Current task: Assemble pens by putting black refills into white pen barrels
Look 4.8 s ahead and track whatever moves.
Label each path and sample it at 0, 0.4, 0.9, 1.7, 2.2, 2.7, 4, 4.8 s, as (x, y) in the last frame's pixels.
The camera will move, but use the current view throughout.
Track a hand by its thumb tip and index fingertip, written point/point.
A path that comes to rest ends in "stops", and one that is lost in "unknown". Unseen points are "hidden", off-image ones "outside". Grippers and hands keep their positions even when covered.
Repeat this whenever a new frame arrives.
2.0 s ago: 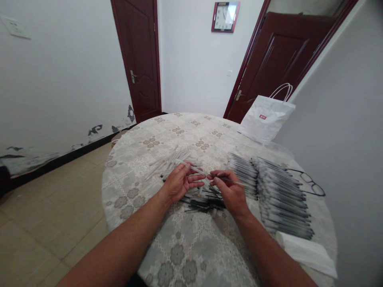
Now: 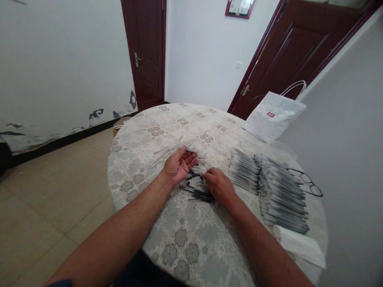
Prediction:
white pen barrel: (187, 150) (187, 150) (187, 151) (197, 157) (197, 157) (197, 158) (198, 162) (199, 160)
small black pen tip: hidden hidden (202, 180) (213, 166) (212, 167) (213, 167) (214, 171) (216, 169)
left hand: (185, 148)/(187, 151) (186, 148)/(187, 151) (187, 149)/(187, 152) (201, 158)/(199, 157) (201, 158)/(200, 158) (203, 159)/(200, 159) stops
right hand: (206, 179)/(201, 178) (203, 180)/(203, 181) (204, 182)/(204, 181) (215, 168)/(218, 167) (213, 168)/(216, 168) (214, 169)/(216, 168) (217, 170)/(214, 178) (218, 173)/(217, 171)

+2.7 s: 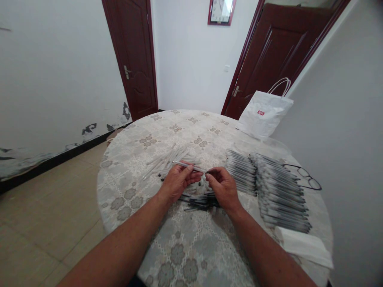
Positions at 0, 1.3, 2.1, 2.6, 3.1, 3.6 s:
right hand: (207, 175)/(209, 174) (210, 176)/(209, 184) (212, 179)/(210, 177) (213, 177)/(211, 187) stops

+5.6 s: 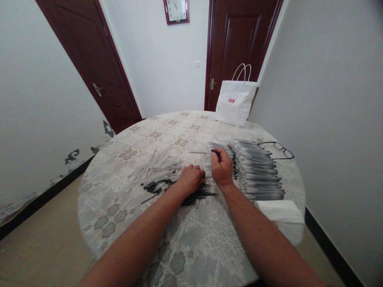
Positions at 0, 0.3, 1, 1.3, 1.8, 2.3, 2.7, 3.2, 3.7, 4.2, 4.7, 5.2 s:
white pen barrel: (203, 152) (202, 153) (189, 154) (183, 169) (183, 170) (180, 171) (180, 170) (180, 172) (182, 177) (186, 180) (187, 176) (217, 164)
clear pen cap: hidden hidden (167, 168) (160, 167) (164, 167) (164, 166) (166, 166) (167, 167) (173, 171) (181, 178) (179, 175) hidden
left hand: (204, 180)/(204, 178) (195, 183)/(194, 183) (168, 168)/(169, 165) (161, 166)/(160, 163) (163, 166)/(164, 161) (164, 166)/(164, 164) (166, 166)/(165, 165) (167, 166)/(168, 166) (172, 170)/(173, 169) (179, 179)/(181, 177) (176, 175)/(178, 171) (167, 174)/(170, 171)
right hand: (214, 154)/(212, 151) (213, 155)/(210, 152) (202, 155)/(203, 153) (200, 171)/(201, 169) (198, 173)/(199, 170) (196, 179)/(193, 174) (195, 179)/(189, 174) (192, 178)/(189, 178) (189, 184)/(185, 181) (189, 184)/(185, 182) (196, 177)/(192, 176) (216, 163)/(214, 161)

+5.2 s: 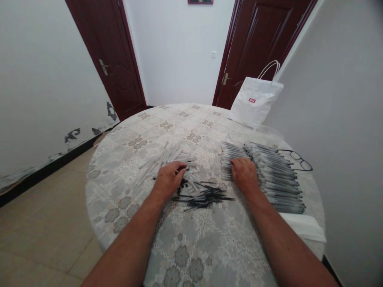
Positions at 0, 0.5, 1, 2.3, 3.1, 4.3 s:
black pen refill: hidden hidden hidden (210, 181) (219, 170) (223, 172)
left hand: (184, 170)/(187, 168) (189, 179)/(194, 177) (197, 181)/(201, 180) (181, 171)/(184, 168) (168, 169)/(169, 164) (189, 177)/(192, 175)
right hand: (233, 165)/(231, 163) (221, 173)/(217, 171) (213, 184)/(212, 183) (217, 183)/(214, 183) (228, 176)/(223, 175) (223, 176)/(221, 174)

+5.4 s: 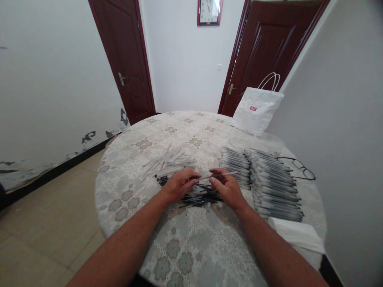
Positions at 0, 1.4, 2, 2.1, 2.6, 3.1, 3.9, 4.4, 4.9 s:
white pen barrel: (195, 178) (163, 155) (159, 155) (159, 154) (167, 158) (176, 160) (179, 162) (179, 163) (181, 165)
small black pen tip: hidden hidden hidden (185, 181) (196, 165) (194, 165) (194, 166) (195, 169) (195, 169)
left hand: (198, 181)/(202, 178) (162, 152)/(169, 153) (159, 152)/(166, 154) (160, 152)/(167, 153) (171, 155)/(176, 158) (177, 158)/(181, 159) (180, 160)/(184, 161) (183, 162)/(187, 164) (183, 163)/(187, 164)
right hand: (213, 178)/(212, 173) (204, 185)/(200, 183) (186, 183)/(187, 185) (186, 184)/(187, 185) (196, 168)/(197, 168) (194, 168)/(196, 166) (195, 168)/(196, 166) (198, 167)/(197, 173) (198, 168)/(197, 175)

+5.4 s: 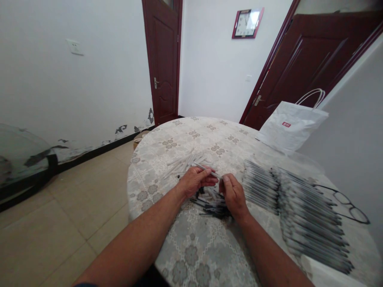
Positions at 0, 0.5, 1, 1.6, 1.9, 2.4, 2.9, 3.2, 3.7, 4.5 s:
white pen barrel: (206, 171) (207, 170) (207, 169) (213, 169) (235, 167) (233, 181) (238, 186) (232, 183) (231, 183) (221, 184)
clear pen cap: hidden hidden hidden hidden hidden hidden (217, 182) (211, 178) stops
left hand: (212, 170)/(215, 172) (212, 170)/(215, 172) (212, 170)/(215, 171) (217, 177)/(218, 176) (221, 203)/(225, 199) (231, 222)/(230, 219) (220, 186)/(215, 182) (212, 178)/(208, 176) (213, 178)/(208, 177) (210, 175)/(208, 175)
right hand: (226, 178)/(222, 186) (226, 177)/(222, 186) (225, 178)/(223, 184) (231, 170)/(227, 181) (252, 177)/(250, 180) (252, 186)/(251, 184) (259, 187)/(258, 185) (252, 187)/(250, 187) (250, 188)/(248, 186) (232, 194)/(227, 193)

